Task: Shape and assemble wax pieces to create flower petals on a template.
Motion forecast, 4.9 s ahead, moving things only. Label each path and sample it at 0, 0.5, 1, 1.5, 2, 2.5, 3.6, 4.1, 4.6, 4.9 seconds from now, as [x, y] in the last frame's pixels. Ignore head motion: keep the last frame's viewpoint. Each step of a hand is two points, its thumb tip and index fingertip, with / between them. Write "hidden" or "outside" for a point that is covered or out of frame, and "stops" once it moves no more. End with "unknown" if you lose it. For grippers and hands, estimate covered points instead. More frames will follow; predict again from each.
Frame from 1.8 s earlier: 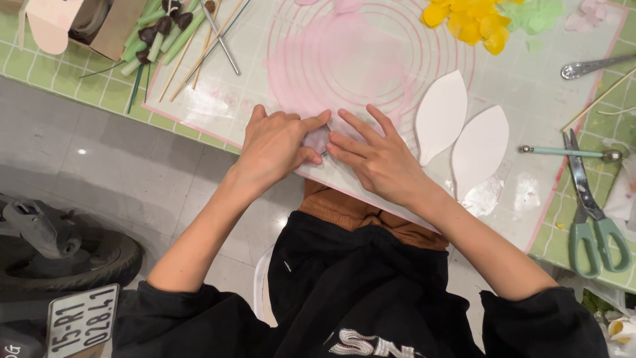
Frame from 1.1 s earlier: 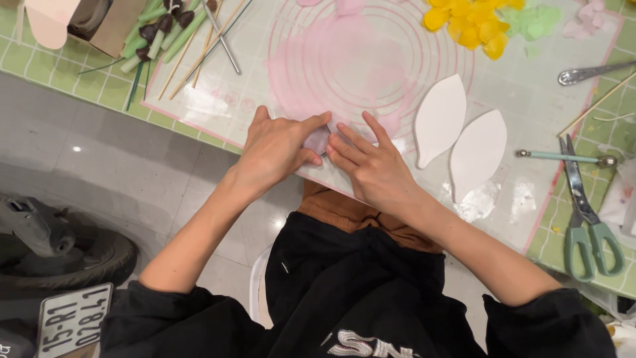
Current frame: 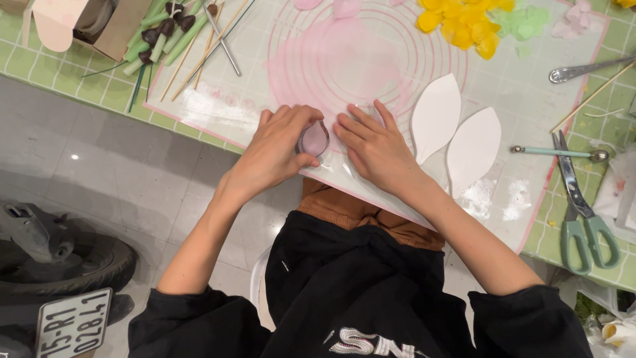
metal petal cutter: [313, 138] [312, 139] [311, 140] [310, 142] [310, 142] [308, 141] [289, 114] [360, 126] [423, 131] [459, 136]
pink wax petal: [313, 139] [310, 142] [310, 149] [311, 149] [309, 149] [306, 145] [288, 117] [359, 124] [421, 130] [453, 137]
left hand: [314, 168]/[320, 122] [303, 155]/[326, 99] [307, 145]/[319, 99] [301, 152]/[312, 105] [301, 147]/[307, 105] [301, 150]/[304, 105] [279, 114]/[282, 93] [363, 134]/[362, 97] [428, 139]/[433, 114] [461, 127]/[476, 112]
right hand: [351, 152]/[338, 129] [314, 179]/[324, 124] [296, 164]/[314, 154] [296, 163]/[318, 161] [297, 168]/[314, 158] [296, 164]/[309, 152] [304, 164]/[309, 156] [366, 157]/[379, 112] [426, 159]/[441, 123] [476, 145]/[479, 122]

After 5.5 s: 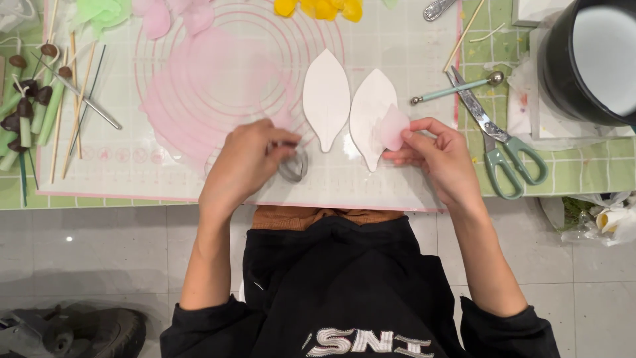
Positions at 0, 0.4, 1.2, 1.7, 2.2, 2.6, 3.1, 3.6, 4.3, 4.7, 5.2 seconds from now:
pink wax petal: [392, 128] [380, 133] [378, 139] [375, 137] [375, 137] hidden hidden hidden hidden hidden hidden
white leaf-shaped silicone mold half: [326, 97] [326, 97] [326, 97] [326, 97] [334, 94] [378, 102] [379, 113] [376, 119] [376, 118] [373, 118] [372, 122]
left hand: [290, 145]/[298, 130] [364, 122]/[364, 104] [372, 132]/[373, 114] [311, 99]/[317, 79] [320, 115]/[325, 63] [375, 134]/[388, 82] [383, 124]/[382, 92] [359, 125]/[354, 95] [363, 137]/[362, 112] [370, 183]/[372, 169] [365, 178]/[370, 171]
right hand: [408, 133]/[403, 133] [396, 131]/[393, 136] [384, 143]/[392, 152] [387, 141]/[392, 144] [388, 141]/[392, 141] [404, 108]/[393, 103] [401, 104]/[396, 98] [403, 102]/[396, 94] [401, 104]/[405, 90] [391, 159]/[383, 146] [388, 178]/[383, 155]

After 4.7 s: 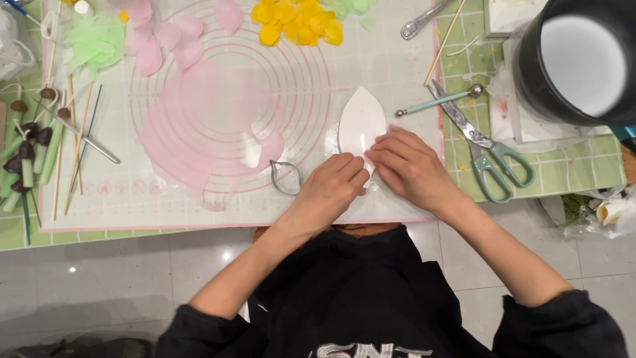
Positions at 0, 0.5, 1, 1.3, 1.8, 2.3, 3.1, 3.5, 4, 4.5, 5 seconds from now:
left hand: [360, 191]/[360, 177] [355, 186]/[359, 179] [353, 172]/[364, 164] [347, 170]/[361, 163] [350, 167]/[360, 156] [355, 165]/[360, 153] [349, 156]/[351, 150] [340, 150]/[352, 144] [351, 163]/[357, 139] [345, 146]/[352, 138] [348, 148]/[360, 138]
right hand: [378, 166]/[369, 154] [377, 185]/[370, 163] [372, 174]/[371, 160] [373, 170]/[374, 161] [371, 167]/[373, 153] [377, 161]/[374, 151] [380, 156]/[374, 145] [380, 157]/[375, 143] [383, 151]/[374, 140] [372, 166]/[370, 139] [386, 147]/[375, 137]

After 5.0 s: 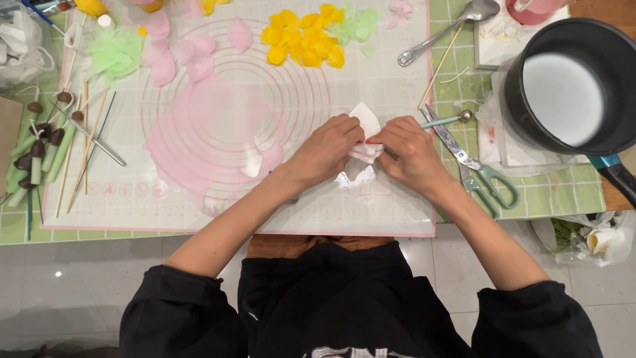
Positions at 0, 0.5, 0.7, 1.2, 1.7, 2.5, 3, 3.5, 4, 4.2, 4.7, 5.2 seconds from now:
pink wax petal: hidden hidden hidden hidden hidden [361, 160] [361, 152] [343, 159] [369, 151] [374, 148] [378, 137] [374, 132]
white leaf-shaped silicone mold half: [365, 127] [365, 126] [364, 125] [364, 124] [363, 120] [368, 118] [360, 114] [354, 158] stops
white leaf-shaped silicone mold half: [365, 157] [362, 157] [363, 155] [364, 155] [365, 145] [364, 157] [372, 144] [366, 177] stops
left hand: [346, 153]/[358, 143] [352, 153]/[354, 143] [349, 150]/[354, 135] [360, 158]/[358, 143] [346, 146]/[360, 137] [358, 130]/[357, 118] [357, 173]/[354, 151] [347, 163]/[345, 155] [343, 157]/[353, 154] [352, 161]/[359, 158] [331, 178]/[330, 163] [267, 177]/[265, 167]
right hand: [381, 153]/[371, 142] [377, 152]/[367, 139] [379, 152]/[367, 138] [377, 152]/[366, 139] [375, 151]/[363, 139] [376, 153]/[369, 124] [376, 166]/[377, 134] [374, 177]/[378, 147] [410, 160]/[390, 160] [394, 149]/[383, 143] [414, 100]/[362, 78] [382, 101]/[369, 106]

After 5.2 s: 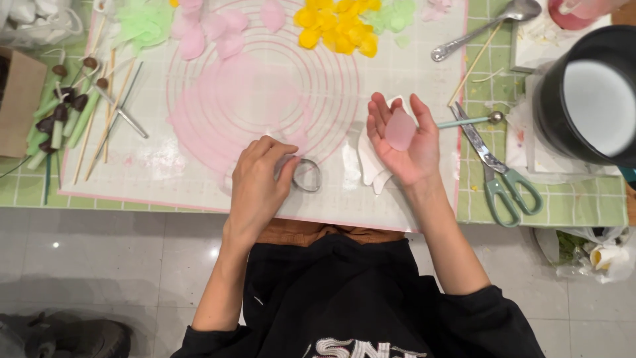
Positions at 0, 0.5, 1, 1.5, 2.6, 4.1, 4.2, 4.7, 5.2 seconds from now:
pink wax petal: [399, 130] [440, 157] [465, 152] [415, 130] [404, 130] [409, 132] [407, 132] [412, 131] [406, 133]
teal ball-tipped modeling tool: [461, 122] [461, 122] [476, 59] [384, 141] [373, 134] [370, 136] [368, 134] [372, 155] [365, 138]
left hand: [295, 162]/[294, 151] [448, 108]/[445, 98] [444, 76]/[447, 68] [385, 145]/[378, 142] [374, 138]/[368, 137] [373, 142]/[365, 143] [371, 136]/[360, 140] [363, 161]/[367, 154] [370, 140]/[352, 153]
right hand: [414, 100]/[401, 103] [478, 128]/[456, 129] [517, 126]/[477, 116] [454, 99]/[416, 105] [453, 94]/[400, 116] [462, 100]/[401, 113] [456, 97]/[396, 113] [450, 92]/[404, 101] [448, 97]/[392, 107]

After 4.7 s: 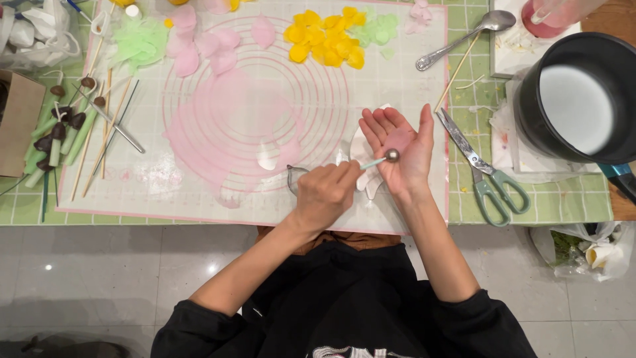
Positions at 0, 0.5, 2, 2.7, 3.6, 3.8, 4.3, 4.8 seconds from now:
pink wax petal: [399, 143] [393, 146] [395, 146] [402, 128] [340, 130] [333, 130] [330, 147] [322, 147]
teal ball-tipped modeling tool: [360, 168] [353, 151] [367, 181] [325, 124] [330, 154] stops
left hand: [352, 175]/[355, 168] [358, 153]/[341, 167] [360, 189]/[361, 166] [331, 130]/[323, 133] [332, 125]/[330, 120] [316, 119]/[314, 114] [317, 147]/[321, 130] [303, 137]/[309, 131]
right hand: [431, 105]/[389, 115] [429, 110]/[377, 121] [418, 102]/[379, 105] [429, 84]/[391, 79] [371, 108]/[339, 97] [345, 137]/[336, 129] [340, 153]/[328, 149] [334, 156]/[324, 151]

